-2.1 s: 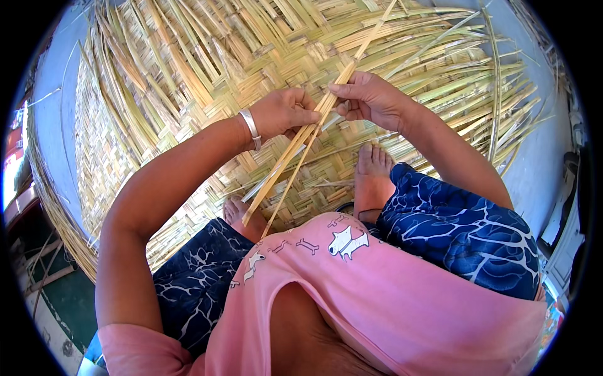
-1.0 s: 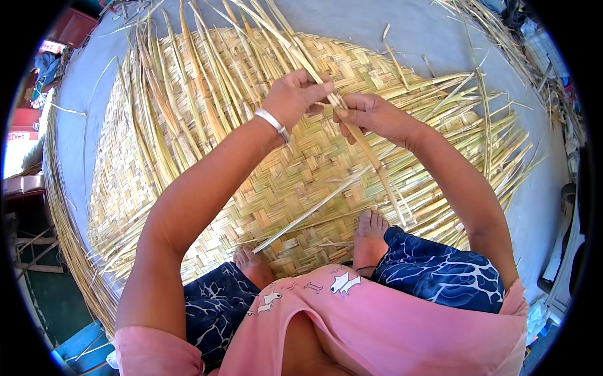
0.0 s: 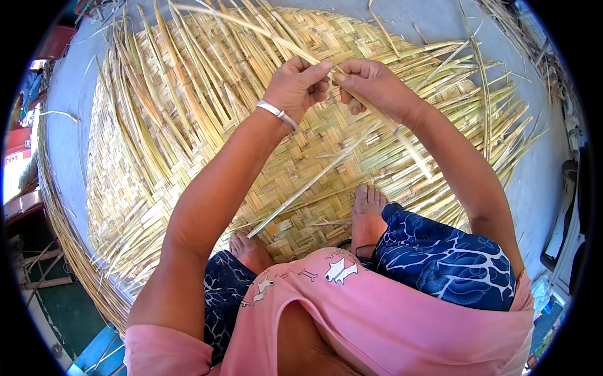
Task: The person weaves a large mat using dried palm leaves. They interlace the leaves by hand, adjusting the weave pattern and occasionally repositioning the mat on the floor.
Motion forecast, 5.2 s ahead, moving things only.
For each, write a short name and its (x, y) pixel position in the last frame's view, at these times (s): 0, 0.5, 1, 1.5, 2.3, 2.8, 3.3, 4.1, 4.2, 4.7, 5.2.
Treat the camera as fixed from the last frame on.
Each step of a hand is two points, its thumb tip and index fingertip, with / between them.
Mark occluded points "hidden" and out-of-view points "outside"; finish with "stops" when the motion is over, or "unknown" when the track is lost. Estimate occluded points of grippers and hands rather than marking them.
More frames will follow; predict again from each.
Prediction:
flat golden palm strip: (334, 74) (340, 90) (347, 97) (355, 96) (351, 96) (340, 97) (362, 99) (358, 98) (361, 97) (376, 97) (368, 104)
left hand: (324, 63)/(318, 69) (342, 84)/(344, 95) (345, 89)/(342, 105) (353, 95)/(353, 102) (328, 79)/(338, 79) (291, 64)/(304, 63) (356, 85)/(362, 92) (327, 72)/(328, 75) (330, 72)/(330, 75) (373, 97)/(369, 98) (363, 98)/(361, 101)
right hand: (338, 77)/(338, 87) (360, 100)/(357, 95) (355, 101)/(353, 98) (361, 98)/(364, 98) (368, 107)/(372, 105) (380, 127)/(384, 124) (360, 103)/(361, 105) (379, 119)/(385, 121) (381, 116)/(387, 118) (382, 102)/(388, 104) (383, 118)/(385, 116)

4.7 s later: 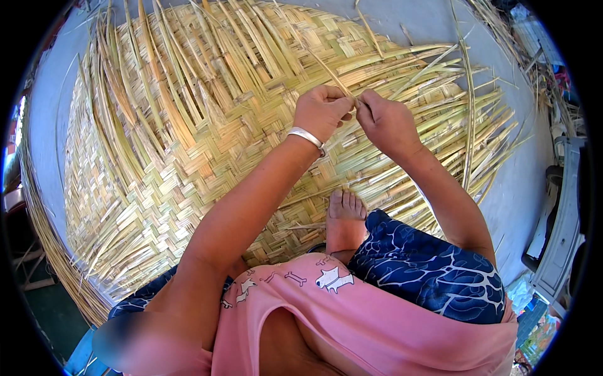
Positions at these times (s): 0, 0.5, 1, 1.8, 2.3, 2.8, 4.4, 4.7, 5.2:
flat golden palm strip: (354, 99) (346, 106) (339, 106) (367, 113) (355, 117) (359, 124) (321, 104) (369, 133) (344, 137)
left hand: (352, 99)/(348, 99) (341, 99)/(339, 102) (317, 81)/(313, 81) (294, 63)/(283, 56) (311, 102)/(311, 90) (317, 113)/(299, 108) (249, 70)/(248, 70) (291, 187)/(310, 170) (315, 148)/(323, 144)
right hand: (360, 104)/(367, 106) (361, 121)/(363, 118) (361, 127)/(366, 128) (370, 120)/(375, 127) (379, 128)/(383, 137) (375, 129)/(382, 138) (352, 118)/(359, 120) (379, 135)/(382, 135) (351, 141)/(361, 143)

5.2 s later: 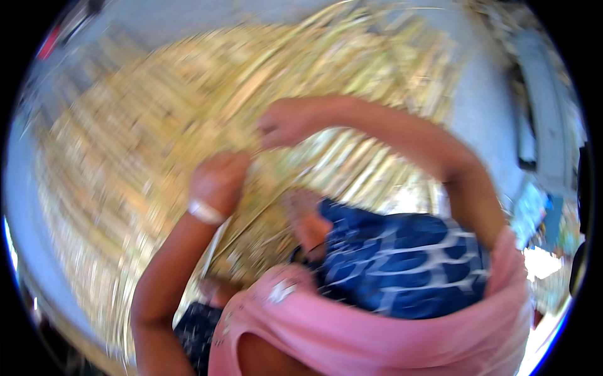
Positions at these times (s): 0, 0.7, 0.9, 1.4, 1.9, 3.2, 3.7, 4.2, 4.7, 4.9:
flat golden palm strip: (259, 146) (294, 94) (289, 94) (248, 89) (239, 110) (234, 102) (232, 76) (217, 84) (192, 78) (187, 76)
left hand: (238, 169)/(243, 161) (263, 184)/(260, 183) (272, 158)/(272, 160) (244, 133)/(250, 138) (246, 139)/(243, 142) (232, 158)/(237, 163) (205, 154)/(209, 161) (193, 141)/(190, 143) (140, 129)/(136, 138) (142, 123)/(141, 136)
right hand: (265, 147)/(280, 143) (272, 142)/(270, 143) (273, 129)/(275, 130) (244, 109)/(244, 109) (238, 119)/(241, 122) (230, 89)/(234, 90) (232, 64)/(238, 70) (206, 116)/(200, 112) (191, 83)/(194, 79) (184, 76)/(187, 78)

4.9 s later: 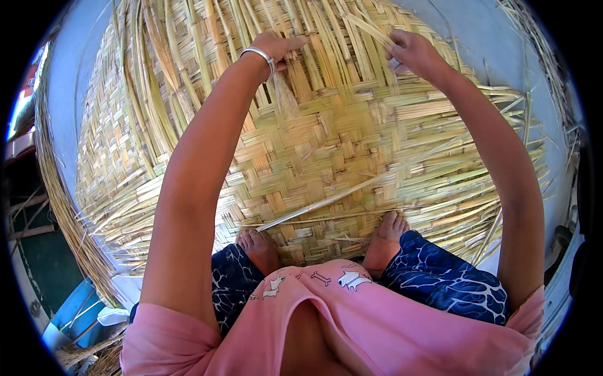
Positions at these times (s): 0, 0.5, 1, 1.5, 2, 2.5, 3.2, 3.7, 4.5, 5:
flat golden palm strip: (388, 43) (369, 27) (368, 24) (400, 58) (401, 47) (393, 49) (376, 59) (376, 58) (391, 67) (398, 71)
left hand: (304, 40)/(289, 50) (306, 44)/(297, 47) outside/(319, 11) (345, 22)/(345, 23) (339, 27)/(338, 35) (318, 56)/(312, 60) (292, 71)/(279, 66) (293, 75)/(295, 74) (309, 74)/(298, 52) (353, 102)/(343, 75)
right hand: (388, 42)/(385, 44) (376, 36)/(375, 35) (377, 37)/(375, 41) (374, 39)/(366, 39) (376, 48)/(371, 51) (392, 49)/(398, 53) (379, 57)/(380, 55) (383, 53)/(384, 51) (397, 64)/(407, 64) (404, 69)/(411, 68)

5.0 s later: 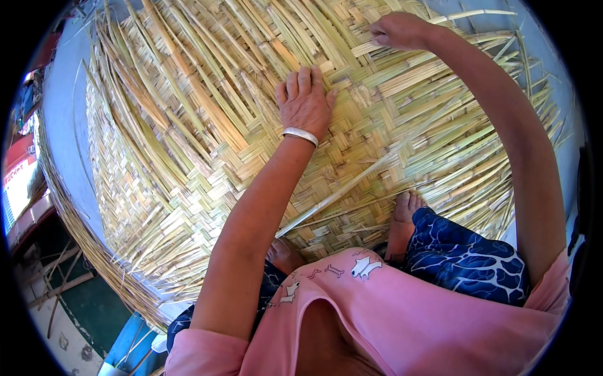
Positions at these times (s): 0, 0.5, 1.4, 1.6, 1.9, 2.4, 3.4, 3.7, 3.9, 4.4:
thin pale palm strip: (332, 198) (332, 198) (332, 198) (332, 198) (299, 197) (271, 182) (297, 194) (287, 147) (322, 145) (322, 145)
left hand: (334, 92)/(316, 68) (334, 96)/(324, 72) (292, 161)/(297, 138) (277, 229)/(277, 207) (293, 219)/(293, 211) (264, 206)/(260, 204) (262, 214)/(261, 220) (243, 197)/(244, 188) (250, 187)/(250, 169) (263, 204)/(271, 191)
right hand: (376, 42)/(384, 38) (373, 41)/(369, 36) (375, 152)/(361, 140) (385, 159)/(378, 152) (374, 166)/(379, 158) (414, 133)/(408, 121) (415, 183)/(412, 171) (492, 196)/(500, 186) (494, 231)/(501, 228) (499, 244)/(500, 244)

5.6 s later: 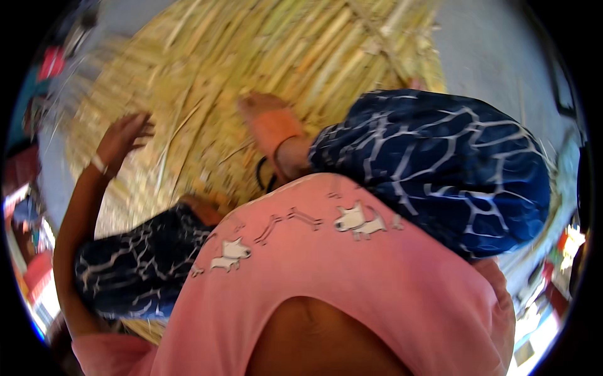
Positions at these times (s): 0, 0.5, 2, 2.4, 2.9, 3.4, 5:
brownish tapered palm strip: hidden hidden (498, 166) (475, 32) (309, 19) (91, 145) (95, 165)
left hand: (142, 115)/(150, 115) (140, 140)/(153, 138) (239, 106)/(232, 96) (173, 148)/(169, 141) (136, 197)/(146, 198) (98, 161)/(111, 155) (117, 183)/(123, 183)
right hand: (255, 113)/(253, 106) (249, 116)/(251, 107) (493, 141)/(494, 140) (474, 35)/(470, 28) unknown

